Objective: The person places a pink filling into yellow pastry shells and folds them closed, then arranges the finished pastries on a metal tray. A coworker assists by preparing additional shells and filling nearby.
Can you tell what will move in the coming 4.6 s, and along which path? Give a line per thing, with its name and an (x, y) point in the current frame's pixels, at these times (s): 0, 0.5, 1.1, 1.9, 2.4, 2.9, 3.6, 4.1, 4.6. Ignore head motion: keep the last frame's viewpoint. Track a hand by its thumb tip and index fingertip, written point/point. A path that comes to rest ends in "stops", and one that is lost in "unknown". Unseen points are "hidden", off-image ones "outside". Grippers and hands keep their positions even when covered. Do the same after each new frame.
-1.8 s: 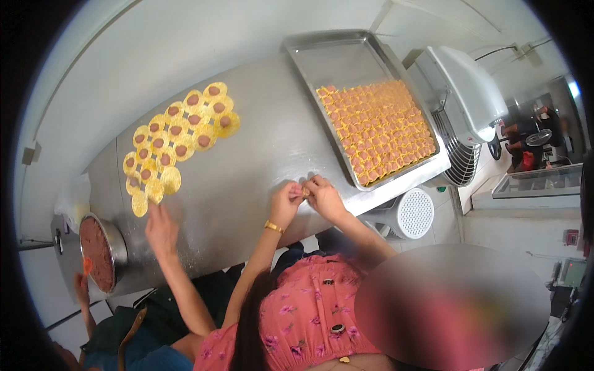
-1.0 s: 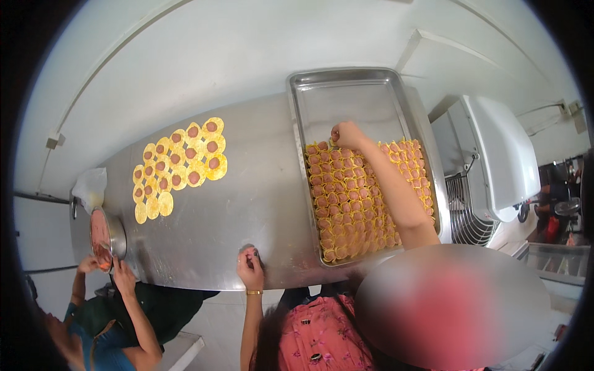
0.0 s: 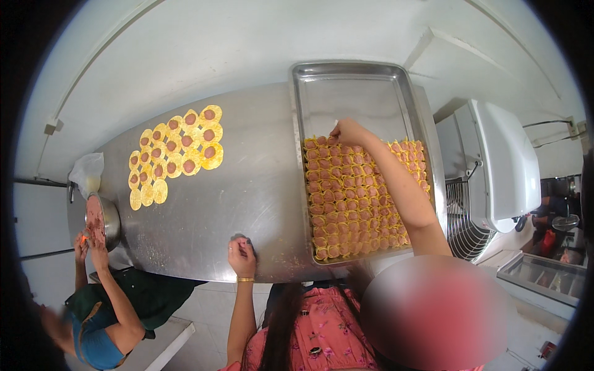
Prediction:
yellow pastry with pink filling: (210, 115) (210, 115) (220, 111) (248, 222) (251, 226) (246, 231) (258, 243) stops
left hand: (247, 241)/(245, 242) (251, 243)/(249, 240) (204, 273)/(202, 269) (249, 220)/(252, 212) (254, 228)/(255, 216) (253, 234)/(249, 230) (266, 243)/(262, 236) (273, 242)/(267, 233) (271, 242)/(265, 232)
right hand: (336, 139)/(330, 136) (304, 102)/(303, 96) (241, 102)/(242, 102) (271, 216)/(270, 214) (270, 226)/(267, 220) (265, 235)/(264, 225) (274, 241)/(270, 231) stops

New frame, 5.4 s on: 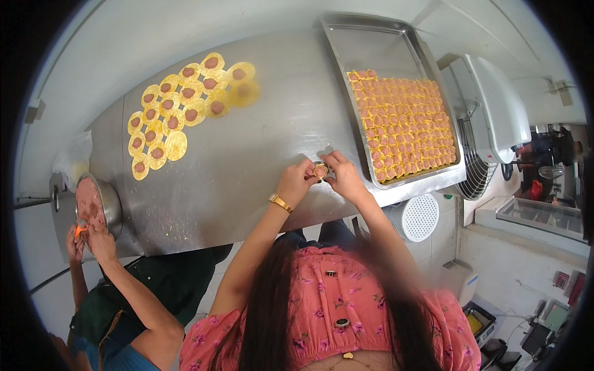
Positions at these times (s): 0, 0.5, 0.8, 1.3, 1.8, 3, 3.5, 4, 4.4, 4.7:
yellow pastry with pink filling: (320, 172) (317, 170) (316, 169) (315, 170) (384, 60) (381, 76) stops
left hand: (320, 177)/(312, 168) (318, 176)/(311, 167) (316, 172)/(311, 165) (302, 176)/(299, 165) (279, 199)/(276, 195) (284, 202)/(282, 203) (284, 199)/(281, 199) (284, 203)/(283, 198) (251, 232)/(248, 226) (239, 239)/(237, 235)
right hand: (327, 172)/(322, 162) (324, 171)/(319, 163) (324, 170)/(316, 159) (316, 175)/(310, 164) (371, 66)/(370, 61) (367, 78)/(355, 76) (364, 76)/(360, 76) (337, 54)/(333, 51) (243, 64)/(242, 59) (229, 59)/(228, 58)

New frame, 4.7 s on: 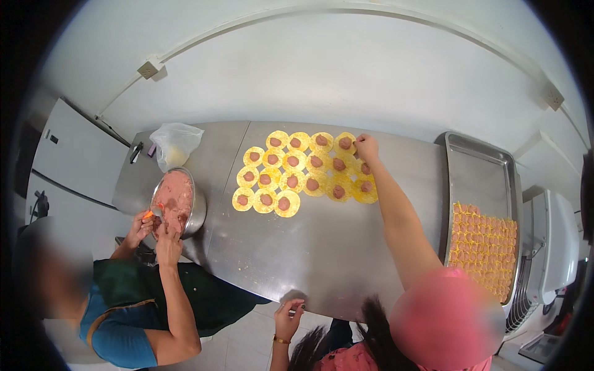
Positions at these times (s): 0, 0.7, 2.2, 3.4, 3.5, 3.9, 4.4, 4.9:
yellow pastry with pink filling: (345, 143) (396, 264) (396, 290) (402, 300) stops
left hand: (301, 305)/(302, 301) (374, 263)/(378, 257) (382, 288)/(385, 281) (393, 300)/(395, 288) stops
right hand: (357, 142)/(356, 140) (403, 261)/(401, 258) (397, 291)/(401, 281) (403, 302)/(405, 293) stops

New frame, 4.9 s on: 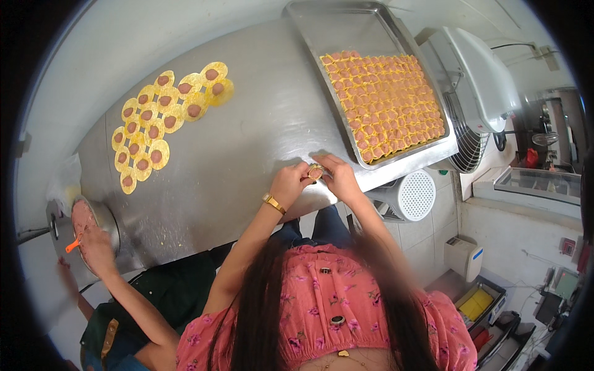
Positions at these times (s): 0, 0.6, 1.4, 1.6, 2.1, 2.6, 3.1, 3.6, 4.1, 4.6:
yellow pastry with pink filling: (316, 173) (317, 168) (313, 164) (314, 164) (312, 161) (339, 121) (367, 49) (369, 50) (366, 51) hidden
left hand: (313, 178)/(307, 169) (316, 173)/(312, 163) (313, 168)/(308, 159) (311, 166)/(307, 157) (308, 168)/(304, 158) (273, 177)/(269, 169) (283, 196)/(279, 190) (281, 193)/(279, 191) (284, 190)/(282, 190) (257, 194)/(251, 189)
right hand: (320, 177)/(317, 162) (322, 170)/(320, 159) (321, 168)/(316, 155) (321, 166)/(315, 155) (320, 166)/(311, 150) (336, 127)/(330, 121) (351, 56)/(345, 51) (354, 56)/(344, 56) (353, 56)/(345, 58) (301, 38)/(293, 36)

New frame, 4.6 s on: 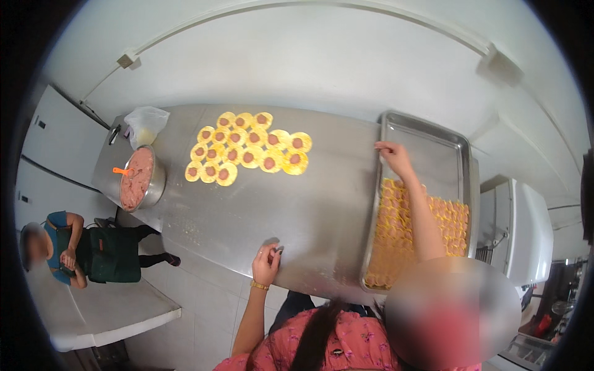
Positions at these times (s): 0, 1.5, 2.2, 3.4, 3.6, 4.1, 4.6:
yellow pastry with pink filling: (262, 120) (277, 203) (288, 241) (286, 236) (286, 240) (285, 249) (285, 253)
left hand: (277, 253)/(275, 247) (268, 226)/(274, 221) (283, 241)/(288, 233) (285, 240)/(283, 237) (284, 243)/(281, 235) (283, 250)/(282, 246) (290, 256)/(288, 244)
right hand: (381, 150)/(377, 145) (298, 202)/(293, 198) (303, 244)/(299, 236) (298, 239)/(298, 230) (296, 245)/(297, 235) (295, 257)/(296, 241) (299, 254)/(296, 244)

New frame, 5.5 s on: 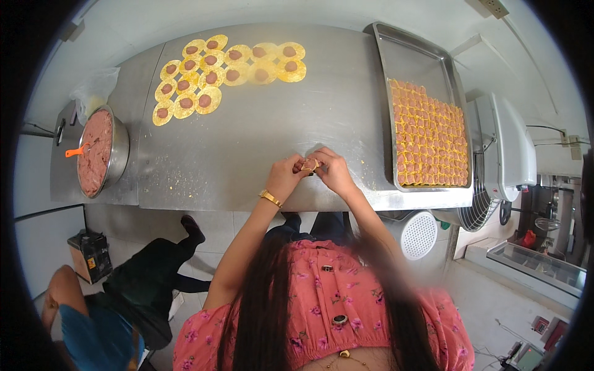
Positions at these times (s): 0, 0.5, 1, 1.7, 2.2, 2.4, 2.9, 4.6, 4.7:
yellow pastry with pink filling: (310, 164) (312, 164) (311, 162) (308, 159) (309, 157) (307, 156) (302, 159) (414, 96) (413, 96)
left hand: (307, 173)/(303, 163) (308, 172)/(302, 163) (309, 167)/(303, 161) (305, 165)/(302, 157) (303, 164)/(300, 156) (301, 163)/(299, 155) (297, 166)/(295, 158) (285, 217)/(285, 208) (284, 218)/(285, 209)
right hand: (316, 170)/(311, 157) (318, 168)/(313, 154) (317, 165)/(311, 154) (313, 163)/(310, 151) (312, 160)/(310, 150) (313, 160)/(310, 150) (309, 164)/(303, 150) (421, 99)/(411, 92) (420, 99)/(411, 92)

